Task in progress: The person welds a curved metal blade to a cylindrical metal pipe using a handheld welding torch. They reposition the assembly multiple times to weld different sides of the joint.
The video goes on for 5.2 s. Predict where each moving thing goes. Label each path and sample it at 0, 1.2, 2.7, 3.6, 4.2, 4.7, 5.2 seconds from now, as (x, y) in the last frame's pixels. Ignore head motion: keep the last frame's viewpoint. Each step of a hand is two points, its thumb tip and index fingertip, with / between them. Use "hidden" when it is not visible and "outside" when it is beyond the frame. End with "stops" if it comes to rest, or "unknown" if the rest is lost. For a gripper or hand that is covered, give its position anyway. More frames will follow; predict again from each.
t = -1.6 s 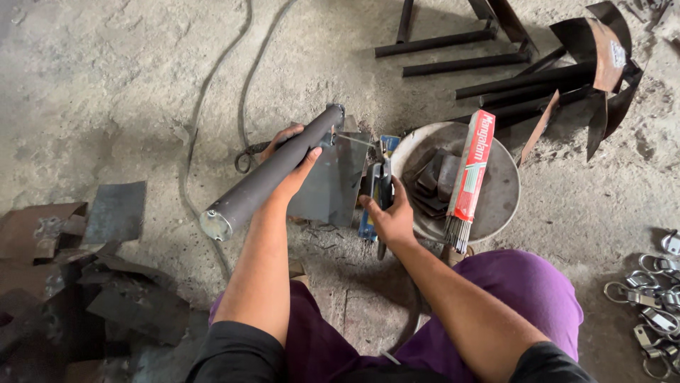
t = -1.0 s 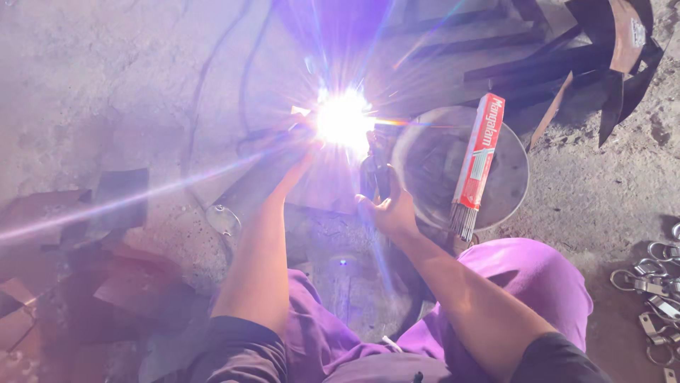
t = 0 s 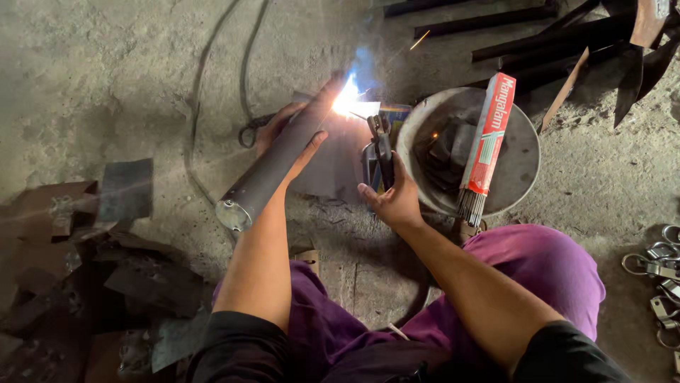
metal pipe with curved blade: (291, 146) (283, 139) stops

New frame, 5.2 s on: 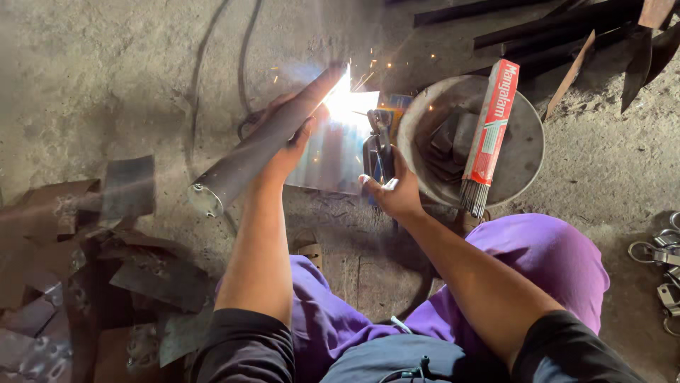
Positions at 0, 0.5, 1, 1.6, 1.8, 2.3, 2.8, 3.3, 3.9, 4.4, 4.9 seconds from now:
metal pipe with curved blade: (282, 128) (280, 128) (289, 130) (387, 80) (389, 81) (400, 84) (409, 80) (408, 80) (412, 81) (411, 82) (405, 82)
welding electrode holder: (381, 146) (380, 146) (404, 133) (400, 156) (363, 148) (335, 160) (333, 148) stops
left hand: (313, 122)/(295, 95) (316, 119)/(294, 95) (309, 127)/(287, 98) (395, 92)/(391, 57) (415, 104)/(384, 59) (440, 140)/(397, 86) (436, 145)/(402, 81) (436, 144)/(400, 81) (431, 144)/(396, 82) stops
right hand: (362, 178)/(390, 146) (362, 177)/(387, 147) (382, 151)/(403, 129) (383, 165)/(397, 135) (375, 178)/(375, 153) (351, 178)/(342, 153) (351, 172)/(344, 147) (351, 176)/(345, 152) stops

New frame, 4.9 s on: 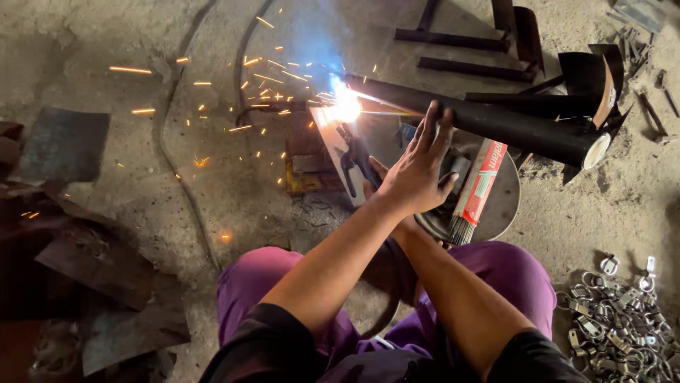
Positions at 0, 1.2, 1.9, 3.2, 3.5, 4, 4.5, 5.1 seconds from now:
metal pipe with curved blade: (455, 114) (451, 115) (453, 113) (447, 113) (427, 109) (420, 104) (303, 73) (272, 121)
welding electrode holder: (356, 155) (359, 157) (359, 156) (353, 170) (396, 183) (491, 151) (510, 129) (425, 147)
left hand: (457, 177)/(444, 111) (455, 176)/(442, 110) (456, 175)/(443, 110) (451, 165)/(442, 105) (426, 125)/(440, 100) (421, 121)/(441, 102) (320, 45)/(287, 41) (268, 110)/(255, 105)
right hand: (363, 188)/(368, 164) (363, 186)/(369, 163) (364, 189)/(371, 166) (369, 192)/(377, 170) (398, 193)/(409, 174) (490, 162)/(489, 151) (490, 157)/(509, 139) (412, 174)/(440, 144)

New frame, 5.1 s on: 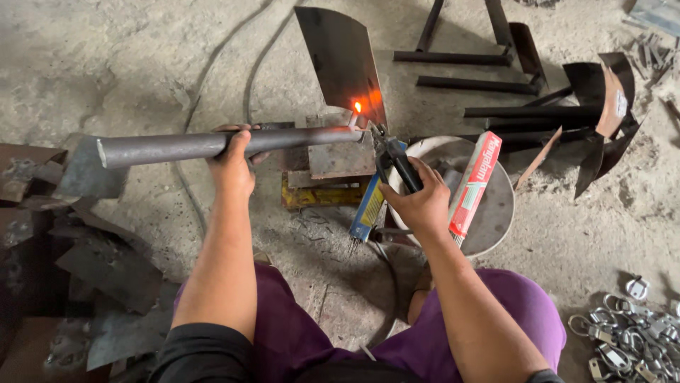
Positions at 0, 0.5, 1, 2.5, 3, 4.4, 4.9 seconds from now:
left hand: (246, 131)/(235, 127) (235, 135)/(222, 129) stops

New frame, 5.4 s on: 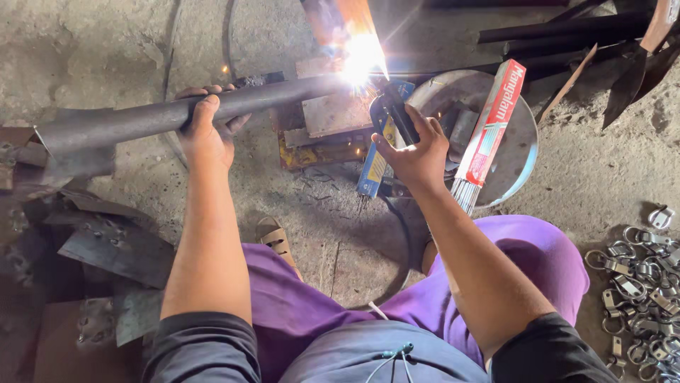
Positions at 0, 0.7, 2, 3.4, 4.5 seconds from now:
metal pipe with curved blade: (225, 105) (225, 105) (226, 107) (274, 152) (371, 175)
welding electrode holder: (393, 113) (389, 112) (387, 113) (379, 156) (400, 126)
left hand: (215, 101)/(199, 91) (214, 102)/(198, 92) (212, 105)/(199, 95) (246, 168)/(235, 162) (383, 247)/(389, 246)
right hand: (378, 139)/(407, 106) (376, 139)/(401, 106) (373, 139)/(400, 106) (361, 179)/(382, 161) (382, 150)/(412, 118)

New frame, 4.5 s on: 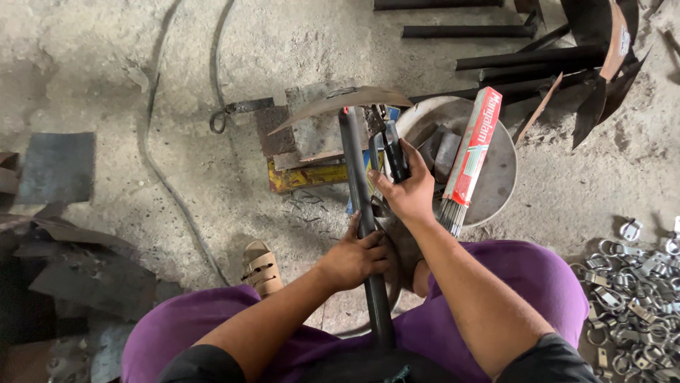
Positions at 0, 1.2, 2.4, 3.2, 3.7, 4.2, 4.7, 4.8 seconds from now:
right hand: (373, 172)/(401, 142) (384, 168)/(408, 142) stops

